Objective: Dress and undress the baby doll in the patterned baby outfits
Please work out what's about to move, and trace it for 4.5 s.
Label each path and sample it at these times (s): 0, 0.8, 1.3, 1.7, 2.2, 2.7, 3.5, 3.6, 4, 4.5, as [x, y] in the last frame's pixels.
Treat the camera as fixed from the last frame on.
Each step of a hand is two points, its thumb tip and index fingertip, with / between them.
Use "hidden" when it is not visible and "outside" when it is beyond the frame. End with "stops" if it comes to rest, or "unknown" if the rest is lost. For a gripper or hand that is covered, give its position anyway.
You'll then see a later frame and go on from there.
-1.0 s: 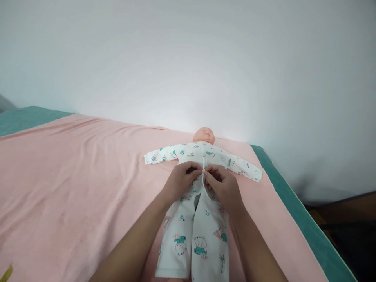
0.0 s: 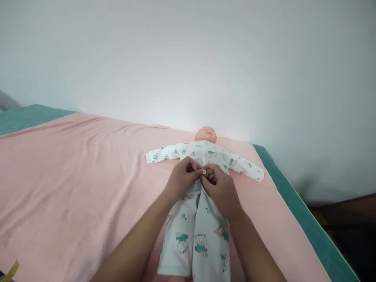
white patterned baby shirt: [205, 158] [205, 164] [205, 168] [204, 166] [204, 167] [205, 169] [204, 169] [205, 169] [203, 168] [206, 162]
left hand: [204, 170]/[196, 170] [197, 173]/[198, 174] [193, 200]/[200, 194] [196, 193]/[202, 191] [197, 197]/[204, 196] [174, 197]/[177, 189] [169, 201]/[173, 199] [169, 184]/[172, 178] [181, 151]/[190, 153] [167, 139]/[174, 139]
right hand: [203, 175]/[202, 170] [217, 172]/[215, 170] [215, 204]/[209, 201] [212, 195]/[206, 190] [211, 200]/[205, 197] [233, 210]/[227, 190] [242, 205]/[240, 197] [243, 188]/[241, 182] [229, 160]/[226, 160] [237, 155]/[235, 155]

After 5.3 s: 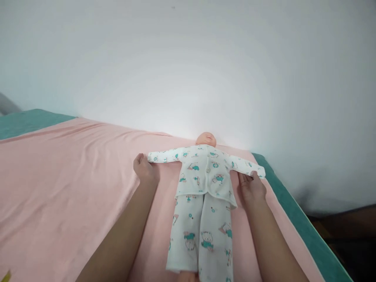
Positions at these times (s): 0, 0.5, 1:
white patterned baby shirt: [206, 169] [208, 184] [208, 184]
white patterned baby pants: [201, 231] [201, 231] [199, 213]
right hand: [255, 171]/[254, 168] outside/[205, 249] outside

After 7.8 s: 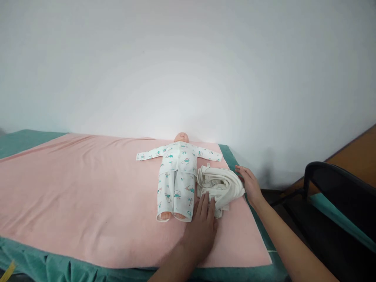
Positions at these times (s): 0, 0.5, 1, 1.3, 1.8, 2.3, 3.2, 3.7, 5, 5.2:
bundle of plain white clothes: [219, 186] [209, 193] [213, 171] stops
right hand: [240, 168]/[234, 166] [212, 189]/[208, 181] [193, 149]/[191, 144] [183, 136]/[184, 133] [183, 142]/[182, 141] [181, 143]/[179, 143] [182, 142]/[179, 139] [182, 140]/[182, 145] stops

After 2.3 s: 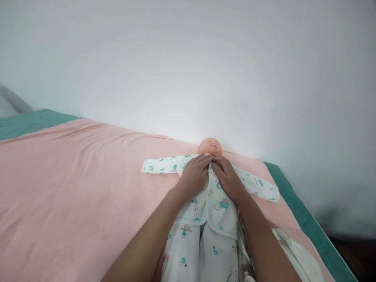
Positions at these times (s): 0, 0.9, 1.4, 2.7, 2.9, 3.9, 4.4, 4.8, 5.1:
white patterned baby shirt: [209, 190] [210, 189] [209, 191] [210, 190] [209, 191] [208, 196] [236, 177] [178, 188] [176, 178]
left hand: [207, 166]/[216, 157] [212, 166]/[215, 162] [211, 170]/[216, 171] [215, 172]/[215, 171] [214, 171]/[213, 171] [212, 188]/[207, 192] [176, 153]/[173, 159] [185, 163]/[187, 156] [172, 160]/[175, 155]
right hand: [214, 163]/[210, 161] [216, 163]/[210, 155] [218, 161]/[215, 168] [222, 162]/[219, 169] [221, 163]/[219, 170] [209, 176]/[202, 183] [248, 171]/[247, 180] [234, 178]/[228, 162] [251, 178]/[246, 163]

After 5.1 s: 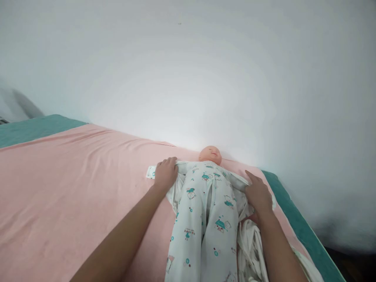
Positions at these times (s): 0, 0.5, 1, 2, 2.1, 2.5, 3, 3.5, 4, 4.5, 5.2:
white patterned baby shirt: [179, 184] [177, 184] [179, 188] [183, 190] [181, 190] [182, 191] [178, 194] [245, 193] [241, 197] [240, 200] [235, 200]
baby doll: [208, 194] [208, 194] [213, 192] [217, 193] [214, 192] [211, 193] [211, 193] [206, 183] [200, 176] [198, 176] [194, 184]
left hand: [175, 166]/[178, 162] [173, 166]/[172, 165] [173, 166]/[174, 162] [169, 167]/[173, 159] [170, 167]/[173, 158] [175, 169]/[179, 157] [173, 173]/[179, 159] [240, 188]/[238, 186] [240, 181]/[240, 172] [239, 186]/[240, 180] [227, 169]/[231, 166]
right hand: [249, 186]/[245, 171] [205, 166]/[202, 160] [185, 171]/[184, 165] [191, 163]/[191, 160] [188, 165]/[188, 161] [202, 162]/[202, 158] [238, 189]/[237, 174] [242, 186]/[242, 176] [252, 185]/[249, 176] [256, 186]/[253, 177] [259, 185]/[257, 179]

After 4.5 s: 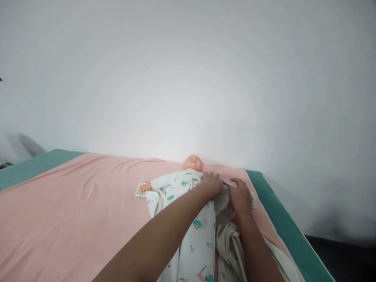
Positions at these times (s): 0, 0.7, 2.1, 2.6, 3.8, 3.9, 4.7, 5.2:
white patterned baby shirt: [223, 203] [218, 203] [139, 207] stops
white patterned baby pants: [191, 235] [191, 235] [177, 231] [167, 261] [174, 274] [175, 274] [174, 256] [175, 267]
baby doll: [186, 186] [181, 194] [184, 199] stops
left hand: [219, 189]/[220, 184] [205, 174]/[209, 171] [175, 177]/[177, 178] [167, 195]/[170, 195] [160, 218]/[161, 221] [160, 217]/[162, 221] [164, 202]/[166, 200] [153, 230]/[155, 230]
right hand: [234, 186]/[232, 178] [236, 185]/[235, 179] [183, 191]/[187, 175] [170, 201]/[176, 199] [188, 205]/[198, 222] [193, 207]/[202, 223] [195, 216]/[199, 208] [205, 216]/[205, 223]

